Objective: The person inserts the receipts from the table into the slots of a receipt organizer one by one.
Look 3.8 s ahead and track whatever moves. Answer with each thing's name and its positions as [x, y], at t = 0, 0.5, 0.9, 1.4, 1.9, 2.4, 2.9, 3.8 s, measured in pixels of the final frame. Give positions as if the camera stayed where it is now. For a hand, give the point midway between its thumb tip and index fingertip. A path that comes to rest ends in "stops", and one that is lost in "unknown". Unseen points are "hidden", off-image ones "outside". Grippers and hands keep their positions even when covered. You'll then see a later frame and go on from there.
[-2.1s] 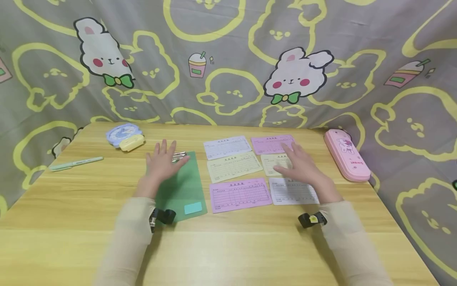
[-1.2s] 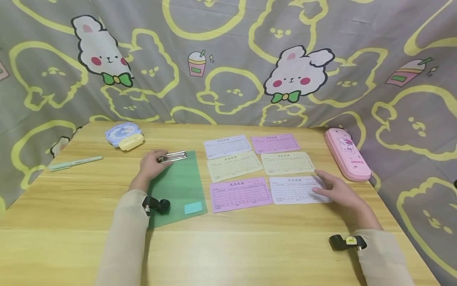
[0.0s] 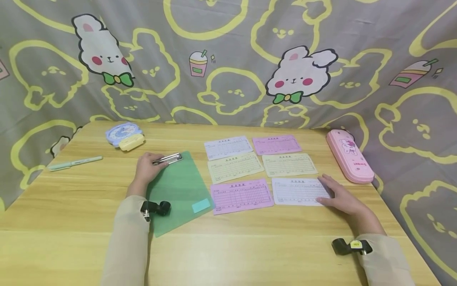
white receipt: [302, 192] [303, 192] [303, 190] [304, 190] [308, 192] [304, 170] [250, 165] [185, 178]
right hand: [320, 190] [321, 191] [322, 190] [322, 188] [331, 187] [332, 166] [276, 157] [209, 169]

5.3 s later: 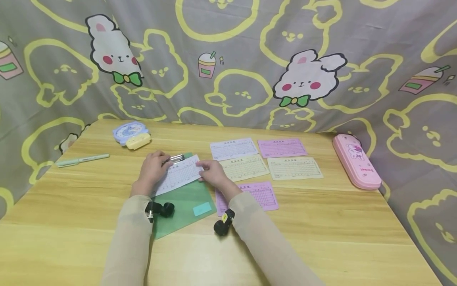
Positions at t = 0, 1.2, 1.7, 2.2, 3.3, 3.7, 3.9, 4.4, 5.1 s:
right hand: [197, 170] [190, 167] [190, 166] [198, 167] [264, 182] [271, 190] [269, 194] stops

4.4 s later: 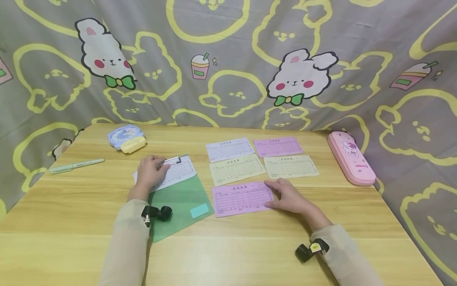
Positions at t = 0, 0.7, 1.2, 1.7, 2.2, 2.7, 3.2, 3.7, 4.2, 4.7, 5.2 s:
pink receipt: [244, 199] [245, 199] [243, 202] [247, 195] [249, 197] [251, 198] [253, 192] [220, 182] [196, 178] [178, 179] [171, 177]
right hand: [265, 195] [265, 194] [263, 193] [264, 193] [268, 188] [272, 188] [276, 177] [245, 167] [218, 165] [201, 171] [193, 172]

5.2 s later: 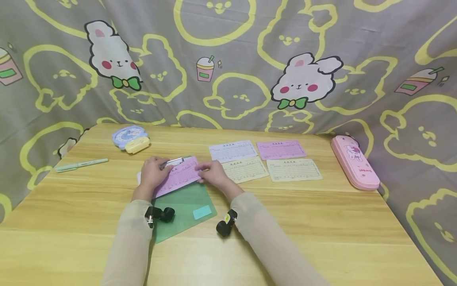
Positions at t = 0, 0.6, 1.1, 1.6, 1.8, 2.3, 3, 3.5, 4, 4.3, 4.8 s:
right hand: [196, 173] [194, 174] [195, 174] [192, 174] [192, 175] [192, 173] [191, 171] [191, 170] [195, 175] [197, 177] [245, 167]

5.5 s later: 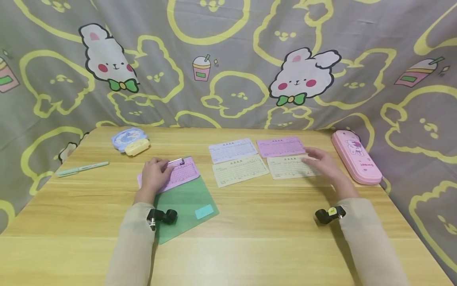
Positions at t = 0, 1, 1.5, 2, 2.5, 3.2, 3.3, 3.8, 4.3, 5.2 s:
yellow receipt: [293, 167] [294, 166] [296, 164] [296, 165] [297, 167] [299, 159] [297, 157] [268, 154] [227, 164] [186, 181]
right hand: [305, 153] [311, 163] [313, 164] [315, 163] [320, 166] [326, 159] [322, 156] [292, 151] [251, 159] [209, 173]

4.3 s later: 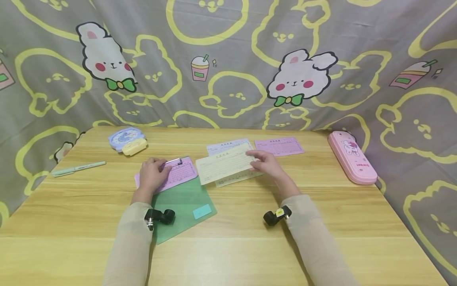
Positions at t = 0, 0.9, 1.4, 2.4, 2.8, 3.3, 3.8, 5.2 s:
yellow receipt: [226, 164] [184, 180] [178, 180] [173, 178] [172, 178] stops
right hand: [249, 159] [207, 173] [196, 174] [190, 175] [190, 175] [188, 173] [188, 171] [212, 171]

